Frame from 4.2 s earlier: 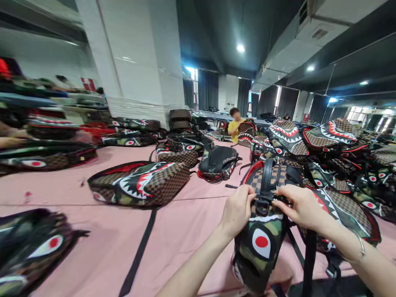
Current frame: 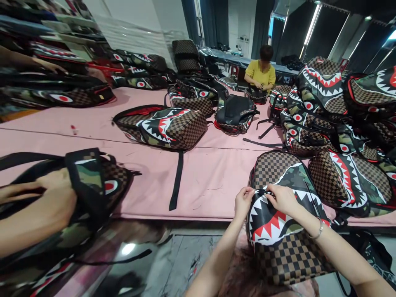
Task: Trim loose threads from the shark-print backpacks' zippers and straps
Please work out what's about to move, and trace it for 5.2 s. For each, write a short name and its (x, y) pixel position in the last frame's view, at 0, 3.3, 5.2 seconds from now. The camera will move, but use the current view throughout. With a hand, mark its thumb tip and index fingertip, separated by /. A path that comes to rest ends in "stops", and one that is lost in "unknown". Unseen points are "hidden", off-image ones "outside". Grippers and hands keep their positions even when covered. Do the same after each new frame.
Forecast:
shark-print checkered backpack: (288, 219) (260, 120) (260, 120)
shark-print checkered backpack: (350, 181) (337, 197) (273, 216)
small black thread snips: (267, 192) hidden (299, 185)
left hand: (254, 191)/(253, 191) (266, 187)/(261, 186) (253, 182)/(253, 180)
right hand: (268, 194)/(267, 192) (320, 213)/(313, 199) (297, 182)/(294, 180)

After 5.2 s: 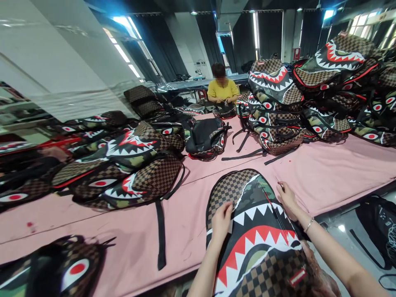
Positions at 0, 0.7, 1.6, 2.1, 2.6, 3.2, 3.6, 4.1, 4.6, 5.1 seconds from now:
shark-print checkered backpack: (257, 239) (255, 232) (256, 234) (257, 229) (254, 229) (254, 231) (253, 229) (257, 228) stops
small black thread snips: (282, 187) (269, 184) (320, 257) (318, 255) (315, 253) (322, 245) (321, 245) (313, 235) (311, 235) (304, 244)
left hand: (231, 207)/(233, 204) (255, 180)/(256, 182) (252, 253)/(248, 240) (298, 226)/(302, 225) (304, 234)/(305, 239) (295, 219)/(301, 213) (305, 235)/(307, 242) (303, 235)/(305, 240) (285, 234)/(285, 226) (287, 247)/(288, 251)
right hand: (278, 186)/(276, 184) (268, 185)/(268, 184) (327, 274)/(317, 265) unknown

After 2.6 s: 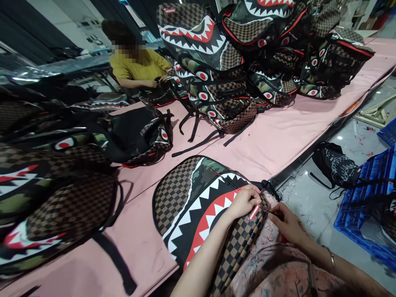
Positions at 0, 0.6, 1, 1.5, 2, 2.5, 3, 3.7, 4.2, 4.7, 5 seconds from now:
shark-print checkered backpack: (207, 219) (207, 221) (207, 219) (211, 217) (214, 216) (211, 218) (207, 219) (205, 223) (202, 227) (206, 226) (209, 225)
small black thread snips: (270, 211) (276, 202) (275, 202) (268, 197) (266, 198) (259, 209) (256, 216) (263, 231) (270, 214) (268, 192) (267, 191)
left hand: (259, 200)/(259, 204) (249, 191)/(253, 184) (259, 202)/(262, 206) (257, 202)/(259, 205) (240, 209)/(241, 201) (245, 219)/(247, 221) (244, 225)/(248, 224) (243, 227)/(247, 227) (255, 243)/(257, 244) (251, 260)/(256, 245) (253, 256)/(259, 245)
right hand: (271, 215)/(272, 215) (277, 205)/(276, 206) (276, 204)/(273, 202) (268, 198)/(265, 199) (269, 197)/(266, 197) (263, 204)/(260, 207) (261, 211)/(258, 213) (262, 235)/(262, 231) (266, 217)/(265, 213) (269, 198)/(268, 196) (266, 198)/(265, 196)

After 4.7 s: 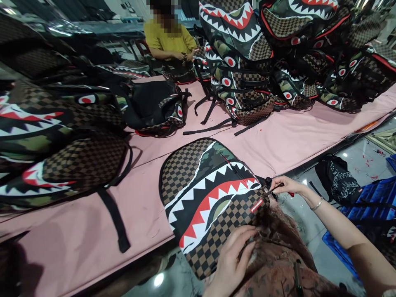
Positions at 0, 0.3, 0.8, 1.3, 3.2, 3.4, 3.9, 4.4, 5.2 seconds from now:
shark-print checkered backpack: (212, 205) (214, 204) (213, 202) (211, 202) (224, 175) (225, 175) (223, 179) stops
small black thread snips: (274, 188) (273, 187) (269, 188) (262, 193) (234, 200) (235, 209) (221, 212) (221, 216) (219, 212)
left hand: (249, 247)/(256, 235) (252, 244)/(260, 235) (246, 239)/(253, 232) (241, 240)/(249, 232) (185, 241)/(195, 238) (173, 225)/(178, 217) (190, 228)/(184, 210) (200, 231)/(192, 215) (201, 233)/(193, 217)
right hand: (274, 194)/(272, 192) (271, 194)/(270, 191) (268, 197)/(266, 194) (260, 203)/(259, 200) (231, 208)/(234, 208) (236, 208)/(235, 206) (217, 217)/(216, 213) (222, 220)/(219, 217) (217, 217)/(215, 215)

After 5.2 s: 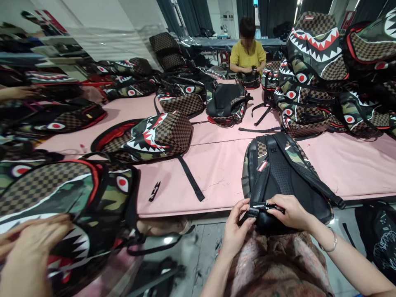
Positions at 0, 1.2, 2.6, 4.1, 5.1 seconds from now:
small black thread snips: (271, 207) (264, 195) (254, 197) (254, 201) (249, 203)
left hand: (253, 218)/(248, 201) (253, 218)/(249, 208) (240, 209)/(241, 205) stops
right hand: (269, 211)/(267, 208) (260, 198)/(261, 199) (257, 199)/(254, 197) (253, 201)/(252, 199) (253, 204)/(250, 204)

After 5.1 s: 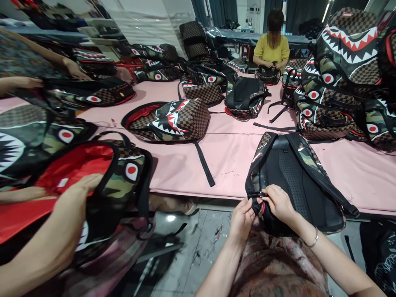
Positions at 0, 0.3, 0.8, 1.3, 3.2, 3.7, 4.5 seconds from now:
shark-print checkered backpack: (293, 183) (294, 184) (294, 183) (294, 182) (296, 183) (300, 183) (304, 180)
small black thread snips: (261, 195) (260, 195) (262, 195) (269, 190) (282, 181) (287, 216) (288, 206)
right hand: (265, 196)/(262, 196) (264, 197)/(261, 195) (263, 196)/(261, 196) (270, 192)/(267, 192) (274, 183)/(273, 184) (288, 220)/(284, 214) (292, 209)/(287, 208)

